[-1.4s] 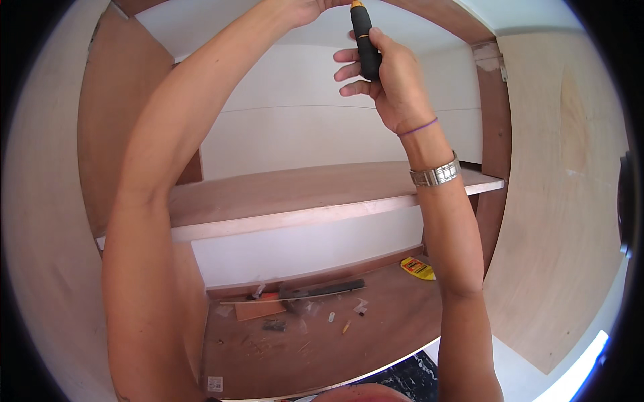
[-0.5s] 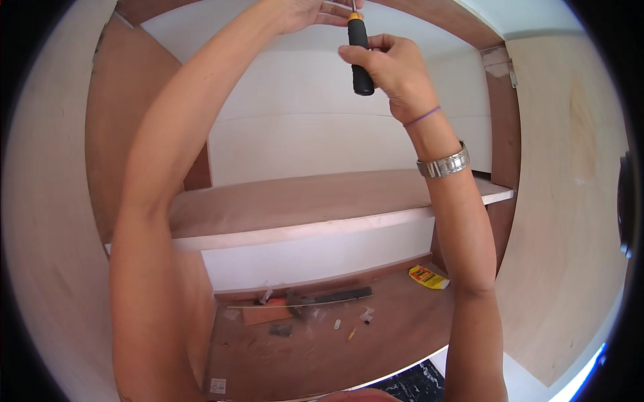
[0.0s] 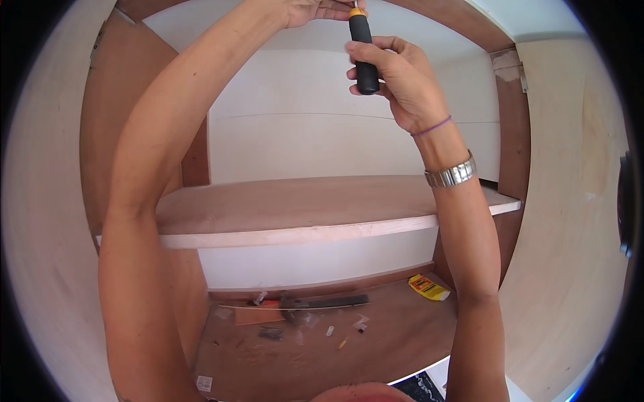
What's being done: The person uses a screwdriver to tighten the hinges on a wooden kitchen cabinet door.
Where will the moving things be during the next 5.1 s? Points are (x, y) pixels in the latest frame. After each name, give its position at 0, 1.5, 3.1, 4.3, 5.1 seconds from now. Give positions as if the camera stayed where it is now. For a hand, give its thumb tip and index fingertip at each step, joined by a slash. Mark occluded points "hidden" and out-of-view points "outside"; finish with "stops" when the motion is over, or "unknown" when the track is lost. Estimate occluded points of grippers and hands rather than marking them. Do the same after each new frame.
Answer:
black and yellow screwdriver: (359, 27) (354, 29) (322, 56) (308, 35) (301, 36)
left hand: outside outside (331, 0)/(338, 3) outside outside
right hand: (365, 35)/(356, 46) (336, 52)/(356, 44) outside (346, 43)/(350, 53) (344, 46)/(349, 52)

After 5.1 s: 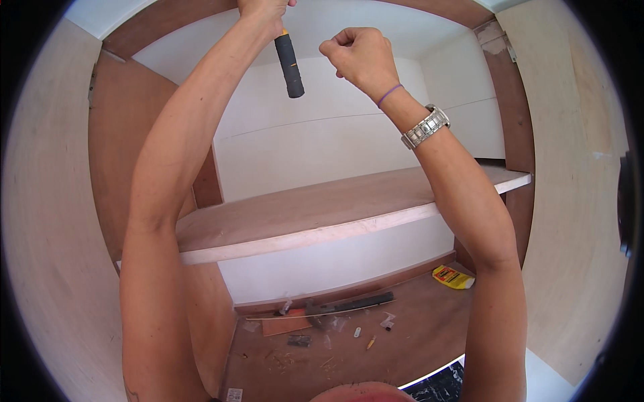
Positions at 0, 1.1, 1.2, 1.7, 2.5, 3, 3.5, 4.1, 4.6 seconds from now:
black and yellow screwdriver: (285, 48) (283, 46) (280, 47) (280, 49) (336, 83) (340, 62) (348, 53) (351, 53) (334, 36)
left hand: outside outside outside outside (340, 6)/(348, 9) (294, 1)/(303, 2) outside outside outside
right hand: (326, 50)/(333, 56) (328, 44)/(333, 50) (327, 46)/(332, 52) (331, 38)/(336, 44) (347, 14)/(352, 23) (334, 90)/(344, 86) (339, 75)/(344, 76) (354, 62)/(361, 69) (332, 49)/(341, 57)

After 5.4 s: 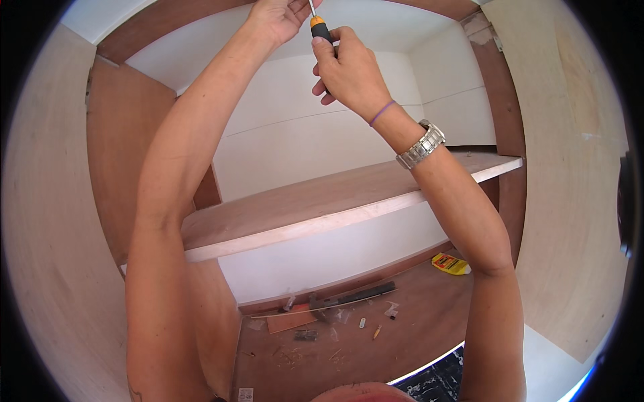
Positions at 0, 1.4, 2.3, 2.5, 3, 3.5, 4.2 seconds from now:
black and yellow screwdriver: (319, 29) (317, 22) (326, 25) (324, 24) (330, 20) (328, 26) (325, 23)
right hand: (318, 41)/(325, 52) (323, 28)/(320, 47) (324, 48)/(345, 23) (320, 44)/(330, 36) (343, 30)/(328, 29) (323, 47)/(336, 31) (316, 40)/(338, 29)

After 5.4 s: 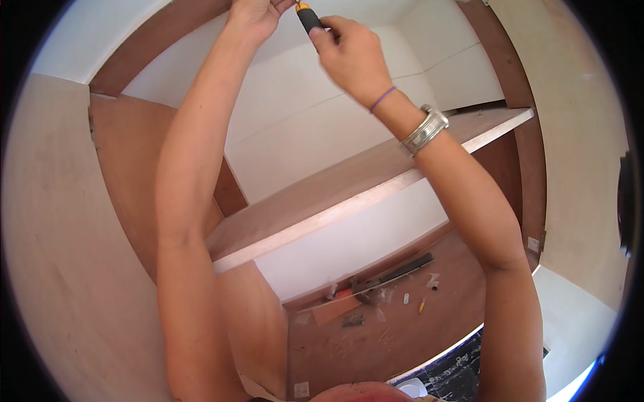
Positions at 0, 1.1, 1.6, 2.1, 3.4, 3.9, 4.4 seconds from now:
black and yellow screwdriver: (308, 18) (311, 9) (310, 11) (315, 14) (312, 6) (285, 23) (283, 19)
right hand: (316, 31)/(321, 25) (317, 25)/(323, 22) (323, 22)/(314, 30) (316, 35)/(330, 21) (324, 13)/(324, 8) (290, 39)/(294, 38) (294, 26)/(284, 35)

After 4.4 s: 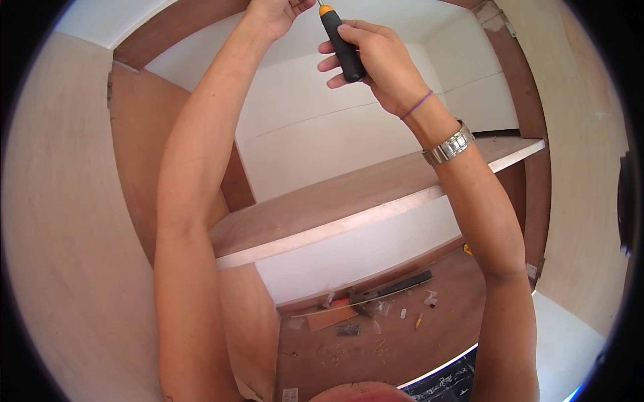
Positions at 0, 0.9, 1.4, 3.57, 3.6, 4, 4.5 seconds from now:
black and yellow screwdriver: (331, 21) (348, 18) (347, 16) (337, 19) (336, 20) (341, 20) (352, 27)
left hand: outside outside (348, 7)/(344, 15) outside outside outside outside
right hand: (342, 29)/(327, 37) (348, 39)/(364, 25) (339, 42)/(359, 31) (340, 39)/(358, 30) (341, 41)/(355, 33) (335, 53)/(363, 28) (352, 58)/(376, 34)

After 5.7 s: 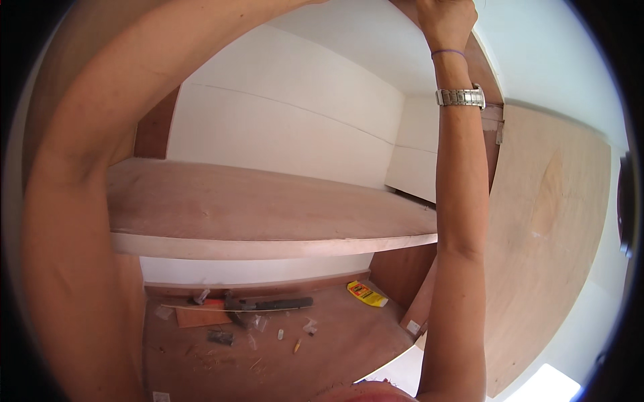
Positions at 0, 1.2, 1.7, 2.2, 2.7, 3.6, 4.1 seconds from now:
black and yellow screwdriver: hidden (384, 65) (379, 81) (387, 67) (390, 56) (376, 37) (383, 32)
left hand: outside (362, 8)/(354, 3) outside outside outside outside outside
right hand: outside (370, 67)/(368, 96) (369, 86)/(369, 109) (376, 72)/(371, 96) (383, 67)/(373, 84) (361, 44)/(357, 63) (371, 40)/(363, 57)

